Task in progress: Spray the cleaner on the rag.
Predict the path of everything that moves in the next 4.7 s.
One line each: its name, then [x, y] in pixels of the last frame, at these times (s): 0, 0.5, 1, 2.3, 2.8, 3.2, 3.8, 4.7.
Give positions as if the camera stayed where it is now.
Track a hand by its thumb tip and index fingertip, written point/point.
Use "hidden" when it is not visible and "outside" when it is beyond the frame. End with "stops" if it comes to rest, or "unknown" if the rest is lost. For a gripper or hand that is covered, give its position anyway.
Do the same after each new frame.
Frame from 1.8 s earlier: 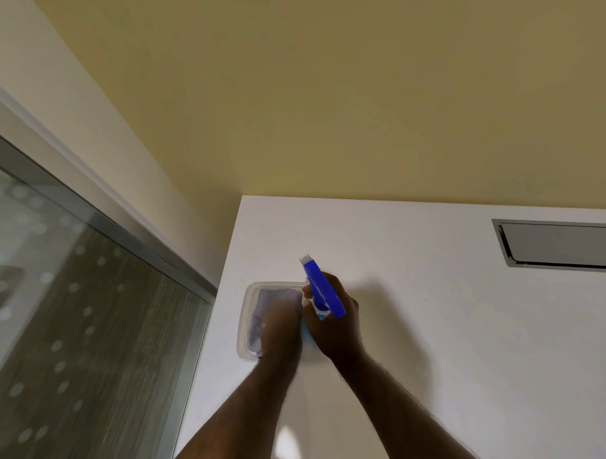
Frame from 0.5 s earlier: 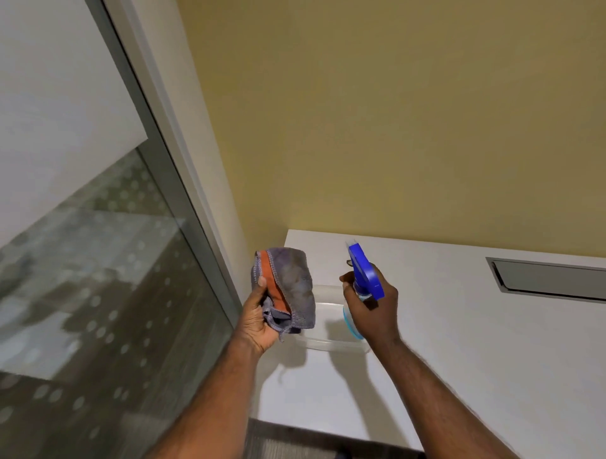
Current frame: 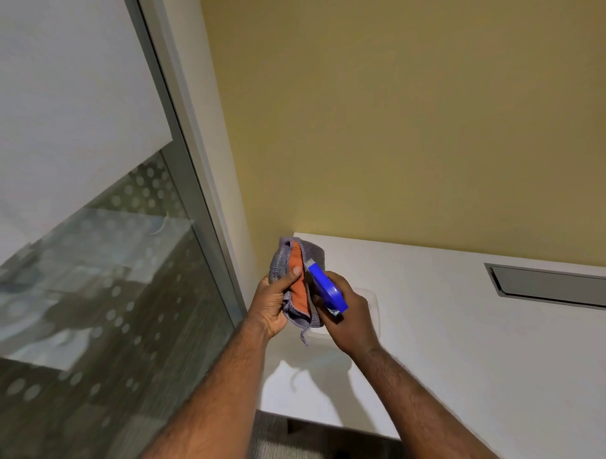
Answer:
grey and orange rag: [297, 282] [285, 263] [281, 259] [286, 245] [291, 237] [291, 240] [292, 254] [287, 274]
spray cleaner bottle with blue trigger head: [329, 305] [347, 333] [341, 339] [350, 327] [350, 305] [355, 284] [359, 289] [365, 281]
left hand: [302, 271]/[301, 263] [282, 256]/[278, 252] [277, 253]/[273, 247] [281, 240]/[278, 235] [288, 232]/[286, 228] [288, 235]/[286, 231] [294, 246]/[286, 248] [284, 268]/[282, 262]
right hand: [316, 301]/[320, 275] [323, 295]/[327, 285] [317, 283]/[321, 306] [320, 272]/[331, 295] [324, 252]/[330, 270] [342, 244]/[344, 243] [350, 263]/[358, 256] [340, 278]/[343, 276]

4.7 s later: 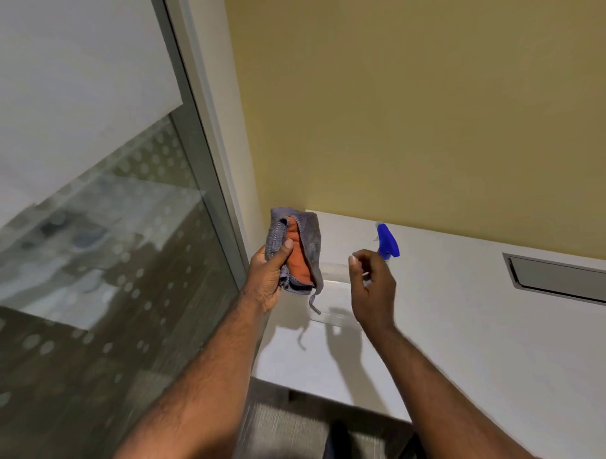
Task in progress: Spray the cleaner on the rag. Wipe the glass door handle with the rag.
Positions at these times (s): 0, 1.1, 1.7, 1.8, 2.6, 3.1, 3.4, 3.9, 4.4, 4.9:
grey and orange rag: [296, 251] [258, 444] hidden hidden hidden hidden hidden hidden hidden hidden
left hand: [294, 245]/[293, 238] outside unknown
right hand: [351, 259]/[354, 257] [261, 445]/[251, 443] unknown

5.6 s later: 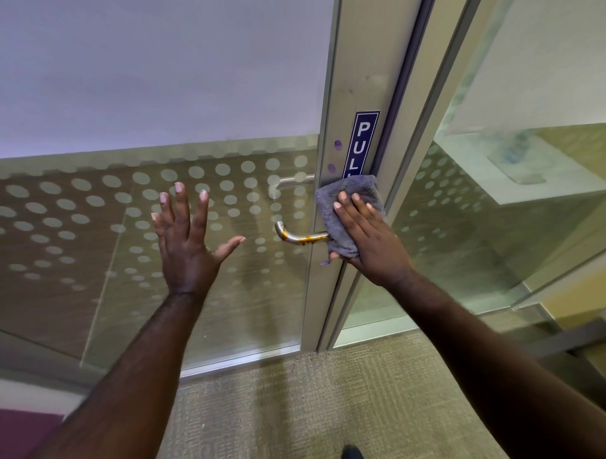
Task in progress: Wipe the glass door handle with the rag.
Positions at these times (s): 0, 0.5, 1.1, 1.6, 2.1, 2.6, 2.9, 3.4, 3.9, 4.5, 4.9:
grey and orange rag: [347, 213] [316, 223] [314, 226] [332, 224] [311, 223] [306, 226] [308, 224] [307, 230] [307, 229] [331, 220] [330, 220]
left hand: [240, 235]/[196, 189] [243, 237]/[196, 190] [243, 239]/[195, 190] [243, 243]/[195, 190] [245, 244]/[197, 190] [244, 245]/[194, 190] [245, 245]/[195, 190] [244, 244]/[195, 191] [246, 243]/[196, 191] [244, 244]/[193, 190] [244, 249]/[194, 189]
right hand: [331, 247]/[342, 201] [285, 252]/[297, 219] [295, 256]/[298, 217] [335, 238]/[333, 220] [275, 242]/[290, 216] [262, 263]/[269, 222] [273, 244]/[297, 211] [267, 238]/[279, 210] [274, 241]/[293, 213] [324, 243]/[326, 216] [327, 240]/[334, 216]

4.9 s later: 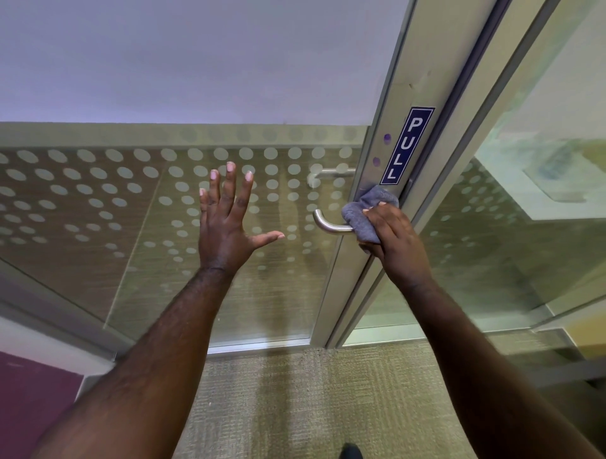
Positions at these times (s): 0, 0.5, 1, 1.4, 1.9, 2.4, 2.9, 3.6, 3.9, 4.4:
grey and orange rag: [367, 214] [390, 230] [387, 245] [364, 227] [355, 227] [369, 216] [339, 220] [356, 223] [360, 222] [375, 212]
right hand: [363, 233]/[370, 210] [403, 218]/[407, 230] [405, 204]/[415, 221] [372, 195]/[401, 205] [359, 211]/[381, 207] [351, 207]/[395, 201] [311, 240]/[328, 204] [334, 242]/[341, 206] [340, 240]/[349, 207] [364, 208]/[399, 208]

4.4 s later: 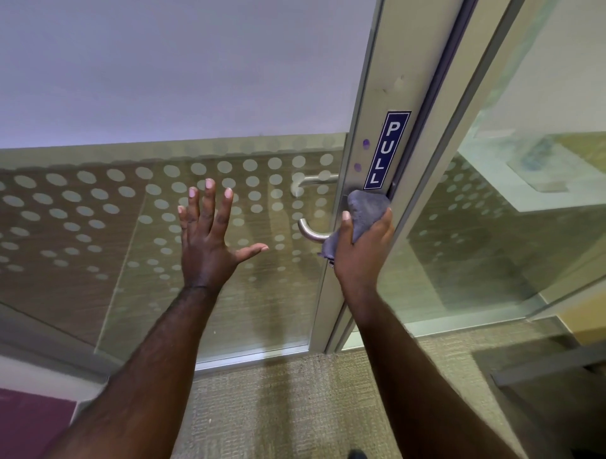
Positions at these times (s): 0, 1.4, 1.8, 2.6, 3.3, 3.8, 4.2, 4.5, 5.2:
grey and orange rag: [360, 218] [356, 222] [331, 227] [371, 222] [418, 231] [368, 156] [366, 161] [363, 159] [352, 190]
right hand: [349, 214]/[384, 212] [353, 241]/[359, 212] [305, 248]/[312, 213] [379, 249]/[375, 221] [440, 228]/[440, 222] [335, 146]/[371, 134] [341, 180]/[368, 143] [331, 170]/[365, 137] [322, 211]/[360, 178]

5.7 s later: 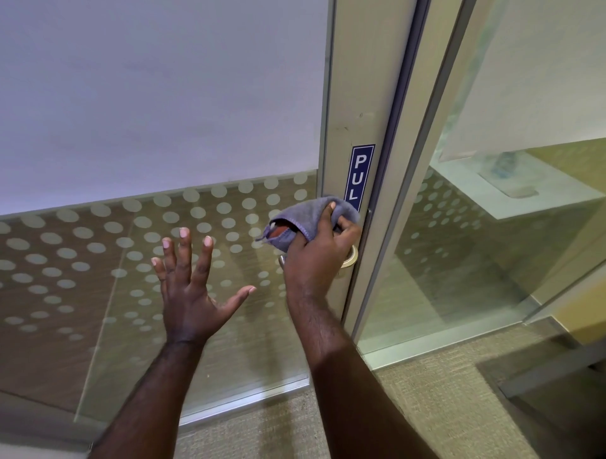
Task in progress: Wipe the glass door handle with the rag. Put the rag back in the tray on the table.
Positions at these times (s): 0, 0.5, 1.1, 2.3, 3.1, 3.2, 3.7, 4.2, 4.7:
grey and orange rag: [311, 221] [314, 223] [320, 195] [320, 203] [290, 224] [279, 244] [272, 326] [293, 446] outside
left hand: [251, 285]/[206, 234] [249, 286]/[207, 235] [252, 281]/[209, 233] [250, 278]/[209, 235] [249, 280]/[211, 235] [248, 280]/[211, 236] [232, 334]/[224, 306] [276, 407]/[298, 422] outside/[376, 454]
right hand: [304, 225]/[332, 201] [315, 227]/[346, 206] [308, 214]/[335, 177] [313, 213]/[331, 179] [284, 237]/[295, 203] [276, 254]/[283, 219] [273, 337]/[268, 309] [298, 455]/[278, 426] outside/[409, 446]

